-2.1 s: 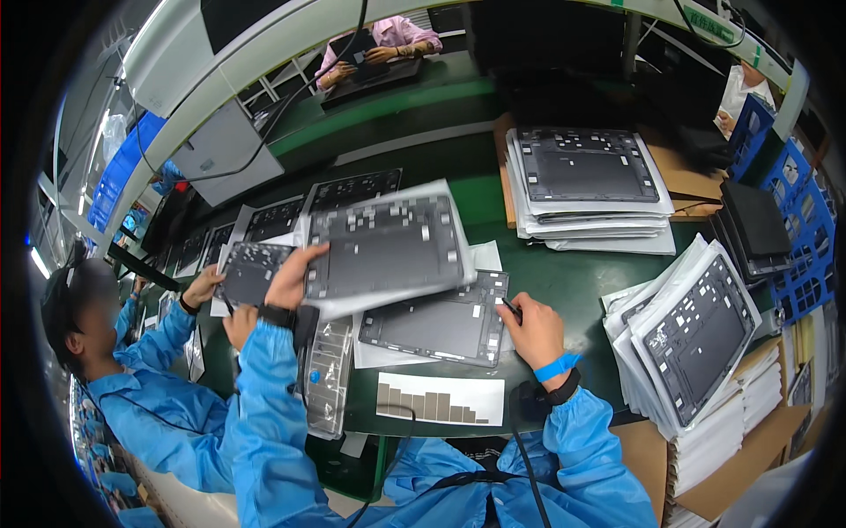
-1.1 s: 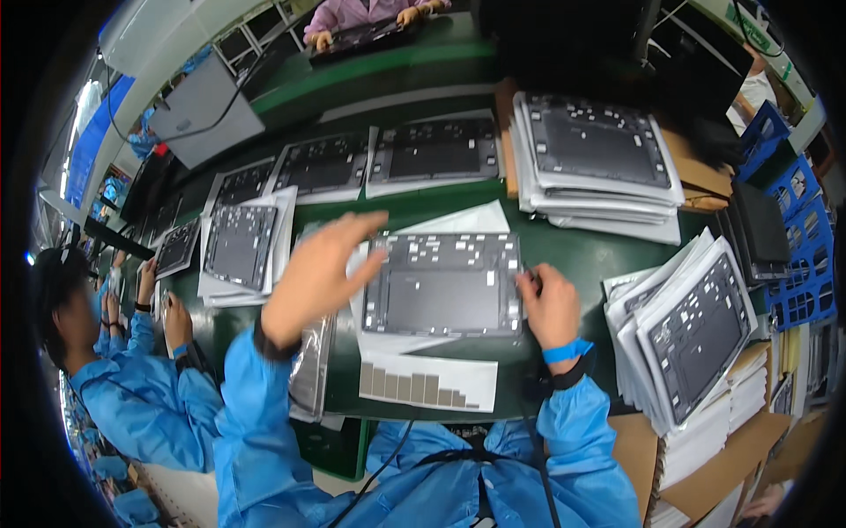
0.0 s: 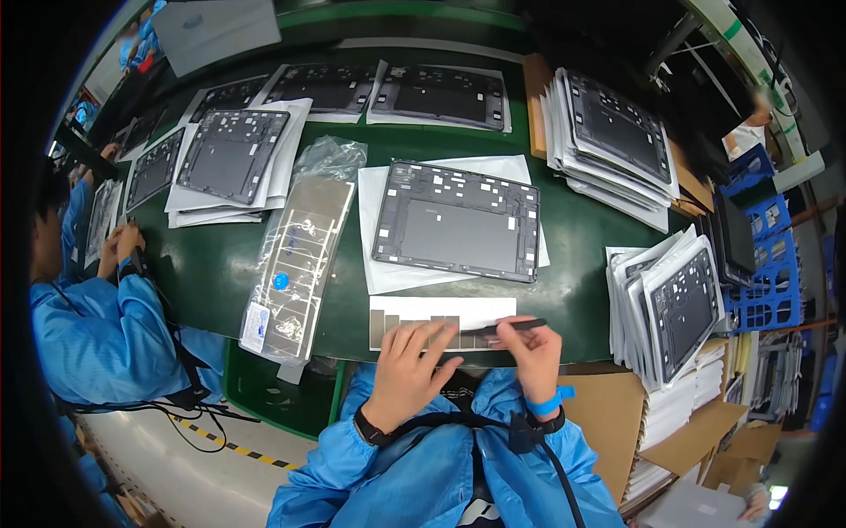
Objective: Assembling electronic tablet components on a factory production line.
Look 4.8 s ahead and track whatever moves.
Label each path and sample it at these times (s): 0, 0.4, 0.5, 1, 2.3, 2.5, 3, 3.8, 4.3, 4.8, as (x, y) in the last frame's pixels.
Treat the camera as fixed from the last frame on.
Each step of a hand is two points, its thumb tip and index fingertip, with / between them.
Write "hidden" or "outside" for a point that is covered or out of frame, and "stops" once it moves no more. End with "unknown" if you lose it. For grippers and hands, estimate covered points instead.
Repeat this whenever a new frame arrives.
black tweezers: (508, 326) (500, 316) (503, 319) (502, 317) (499, 324) (524, 310) (571, 214) (558, 218) (559, 218) (582, 221)
right hand: (497, 332)/(496, 323) (492, 315)/(493, 312) (493, 317)/(494, 312) (495, 318)/(496, 313) (490, 321)/(491, 316) (521, 306)/(521, 301) (566, 205)/(563, 208) (551, 212)/(550, 213) (552, 213)/(552, 216) (577, 212)/(576, 217)

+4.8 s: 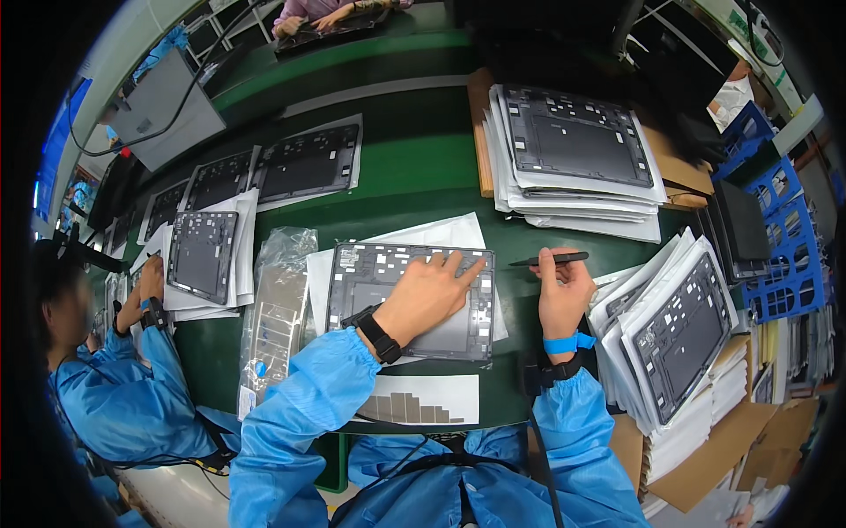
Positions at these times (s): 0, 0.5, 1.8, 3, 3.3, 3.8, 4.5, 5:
dark tablet housing on white sleeve: (411, 300) (413, 301) (360, 177) (361, 148) stops
dark tablet housing on white sleeve: (685, 331) (685, 331) (685, 331) (685, 331) (685, 331) (675, 331) (536, 305) (466, 293)
stack of tablet housings with white sleeves: (665, 330) (665, 330) (665, 330) (665, 330) (665, 330) (659, 329) (527, 310) (460, 297)
black tweezers: (553, 259) (510, 276) (493, 270) (594, 467) (718, 447) (689, 443) (559, 381) (508, 402)
white sheet of gray adhesive strips: (415, 400) (415, 400) (415, 400) (420, 411) (457, 430) (457, 430) (457, 430) (331, 412)
left hand: (461, 290)/(480, 259) (336, 291)/(318, 285) (292, 158)/(297, 156) (435, 446)/(433, 406) (574, 344)/(574, 341) (570, 297)/(570, 306) (416, 255)/(413, 261) (379, 426)/(369, 394)
right hand: (544, 251)/(545, 256) (500, 280)/(510, 277) (480, 276)/(487, 254) (600, 447)/(584, 453) (726, 427)/(706, 430) (689, 430)/(672, 435) (548, 371)/(533, 385) (510, 371)/(504, 357)

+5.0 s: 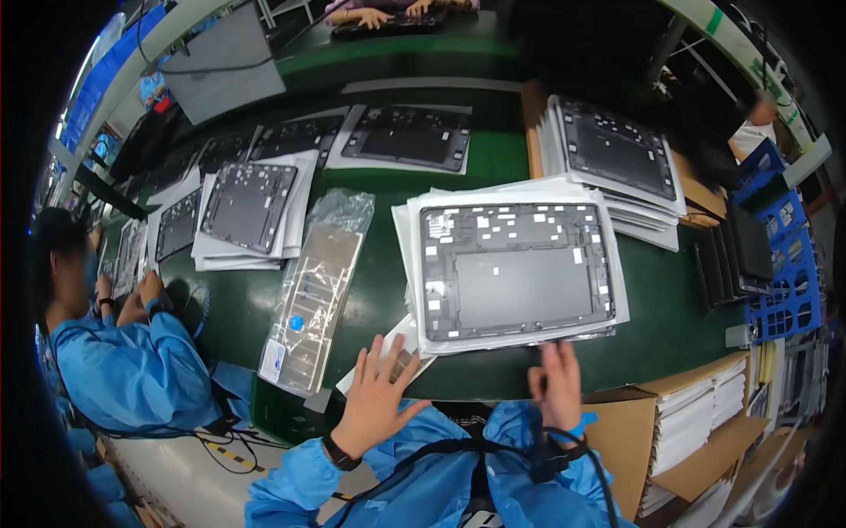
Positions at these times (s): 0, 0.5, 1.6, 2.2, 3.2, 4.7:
dark tablet housing on white sleeve: (517, 271) (520, 268) (449, 276) stops
stack of tablet housings with white sleeves: (512, 273) (516, 269) (449, 275) stops
black tweezers: (543, 376) hidden (628, 305) (522, 401) (524, 359) (527, 370)
white sheet of gray adhesive strips: (386, 360) (479, 376) (482, 381) (468, 365) stops
left hand: (414, 391)/(411, 357) (463, 408)/(497, 389) (434, 418)/(444, 393) (484, 423)/(490, 392) (476, 412)/(490, 377) (468, 411)/(487, 380)
right hand: (550, 345)/(542, 335) (626, 314)/(609, 318) (631, 300)/(615, 291) (513, 407)/(510, 396) (518, 358)/(520, 353) (520, 369)/(521, 364)

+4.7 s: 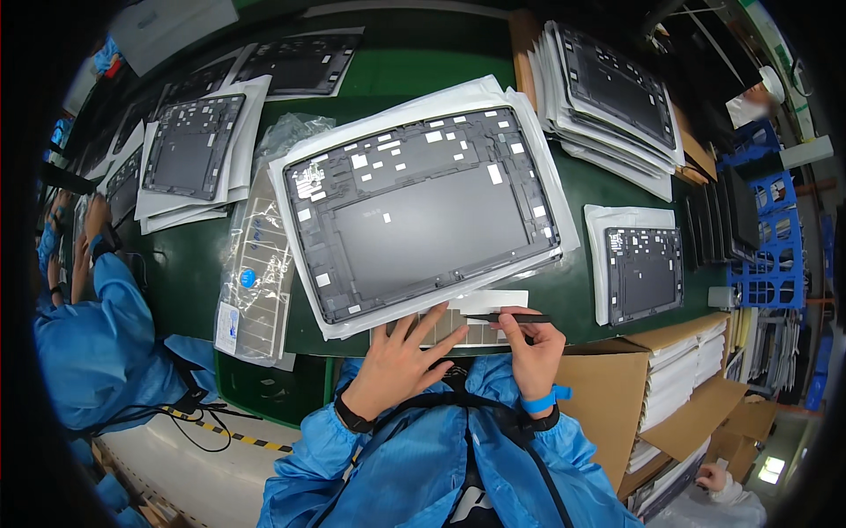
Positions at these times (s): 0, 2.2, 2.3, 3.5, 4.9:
black tweezers: (510, 318) (614, 299) (628, 287) (551, 124) (607, 131)
left hand: (446, 365)/(466, 330) (454, 392)/(477, 360) (454, 397)/(476, 367) (461, 183)/(477, 134) (476, 179)/(490, 143)
right hand: (503, 317)/(503, 310) (597, 298)/(596, 288) (610, 279)/(609, 270) (543, 115)/(541, 117) (600, 118)/(594, 125)

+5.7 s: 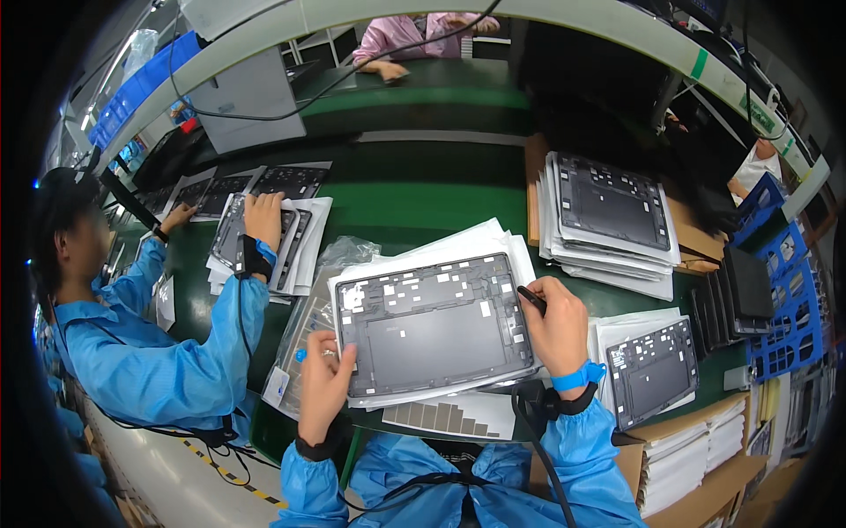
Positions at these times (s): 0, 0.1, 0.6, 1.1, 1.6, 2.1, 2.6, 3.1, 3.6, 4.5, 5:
dark tablet housing on white sleeve: (434, 327) (431, 327) (431, 273) (424, 177) (356, 180) stops
black tweezers: (531, 297) (529, 297) (571, 267) (605, 377) (570, 414) (535, 430) (524, 428) (558, 416) (565, 262) (554, 263) (555, 262)
left hand: (349, 346)/(336, 338) (353, 343)/(341, 336) (335, 257)/(350, 259) (380, 163)/(383, 165) (385, 289)/(385, 239) (469, 465)/(491, 436) (467, 465)/(490, 437) (457, 461)/(484, 441) (456, 343)/(480, 310) (473, 314)/(493, 282) (481, 312)/(500, 277)
right hand: (522, 299)/(531, 295) (523, 298)/(534, 293) (554, 258)/(550, 255) (599, 356)/(577, 364) (564, 407)/(554, 410) (525, 432)/(525, 421) (514, 429)/(516, 422) (550, 417)/(551, 407) (545, 262)/(553, 256) stops

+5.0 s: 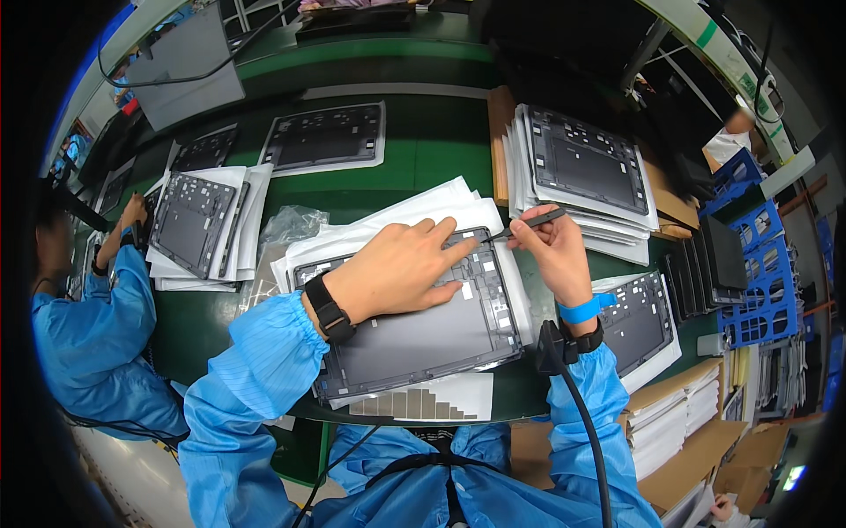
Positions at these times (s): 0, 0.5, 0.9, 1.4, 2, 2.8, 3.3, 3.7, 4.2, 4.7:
dark tablet housing on white sleeve: (408, 314) (408, 314) (408, 314) (408, 314) (408, 314) (414, 294) (429, 277) (435, 258) (381, 157) (374, 144)
black tweezers: (529, 224) (524, 225) (526, 223) (532, 222) (563, 277) (532, 250) (557, 254) (574, 250) (575, 285) (564, 385)
left hand: (449, 283)/(469, 243) (454, 284)/(469, 247) (453, 286)/(469, 246) (454, 282)/(472, 245) (383, 288)/(382, 250) (320, 323)/(307, 315) (333, 277)/(321, 262) (330, 271)/(339, 261) (289, 154)/(302, 151) (301, 141)/(307, 141)
right hand: (513, 224)/(520, 218) (512, 222)/(520, 220) (512, 221)/(520, 220) (521, 217)/(528, 218) (551, 265)/(549, 262) (503, 253)/(517, 254) (535, 238)/(545, 245) (551, 232)/(556, 243) (599, 246)/(568, 245) (543, 381)/(541, 381)

